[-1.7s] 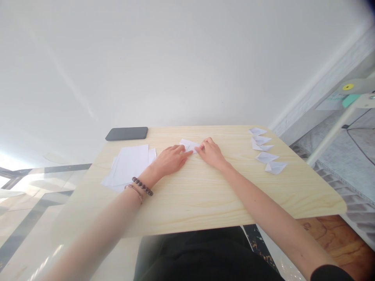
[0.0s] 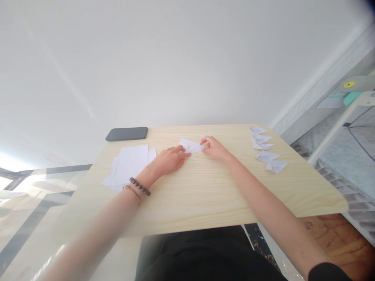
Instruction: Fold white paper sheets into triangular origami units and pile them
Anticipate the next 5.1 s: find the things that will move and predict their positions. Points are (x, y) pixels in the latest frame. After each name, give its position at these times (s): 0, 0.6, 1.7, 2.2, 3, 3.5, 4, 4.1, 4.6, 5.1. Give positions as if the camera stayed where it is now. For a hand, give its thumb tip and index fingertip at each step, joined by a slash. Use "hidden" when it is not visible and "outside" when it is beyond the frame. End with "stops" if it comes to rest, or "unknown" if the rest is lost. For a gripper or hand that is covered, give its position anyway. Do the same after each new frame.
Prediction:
partly folded white origami paper: (192, 146) (193, 147) (193, 146) (193, 147) (189, 150) stops
left hand: (183, 159)/(191, 155) (184, 159)/(192, 157) (184, 160)/(192, 158) (184, 160)/(192, 158) (185, 153)/(184, 144) (185, 154)/(185, 145) (185, 154)/(187, 145) (185, 154)/(187, 148) (186, 155)/(187, 154) (181, 152)/(179, 153)
right hand: (204, 149)/(201, 146) (196, 152)/(200, 149) (195, 154)/(201, 149) (208, 151)/(206, 146) (192, 154)/(192, 143) (192, 155)/(191, 145) (193, 152)/(190, 148) (193, 152)/(190, 149) (195, 152)/(195, 157) (195, 154)/(196, 151)

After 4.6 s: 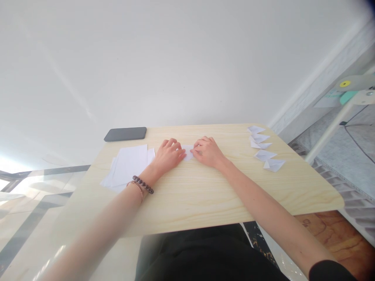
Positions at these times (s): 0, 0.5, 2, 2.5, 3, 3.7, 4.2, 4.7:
left hand: (185, 154)/(186, 154) (180, 152)/(178, 153) (186, 151)/(182, 142) (184, 153)/(185, 142) (185, 154)/(186, 141) (188, 152)/(185, 149) stops
right hand: (194, 151)/(194, 156) (194, 154)/(195, 151) (191, 150)/(192, 152) (197, 149)/(194, 149) (198, 148)/(195, 147) (192, 153)/(197, 158) (199, 154)/(192, 151) (198, 156)/(192, 152)

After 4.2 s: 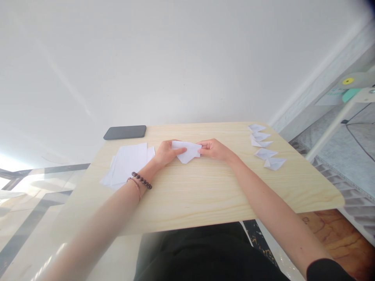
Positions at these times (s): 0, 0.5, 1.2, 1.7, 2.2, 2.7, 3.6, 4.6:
left hand: (188, 149)/(185, 146) (186, 150)/(184, 146) (185, 152)/(186, 149) (184, 154)/(188, 147) (184, 146)/(182, 144) (180, 151)/(185, 149) stops
right hand: (199, 152)/(192, 149) (198, 155)/(192, 151) (199, 150)/(199, 153) (199, 147)/(198, 151) (197, 146)/(197, 146) (198, 149)/(196, 150) stops

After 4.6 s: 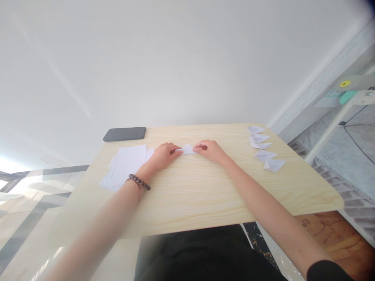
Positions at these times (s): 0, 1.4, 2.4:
left hand: (182, 152)/(183, 151) (180, 150)/(182, 151) (178, 153)/(190, 154)

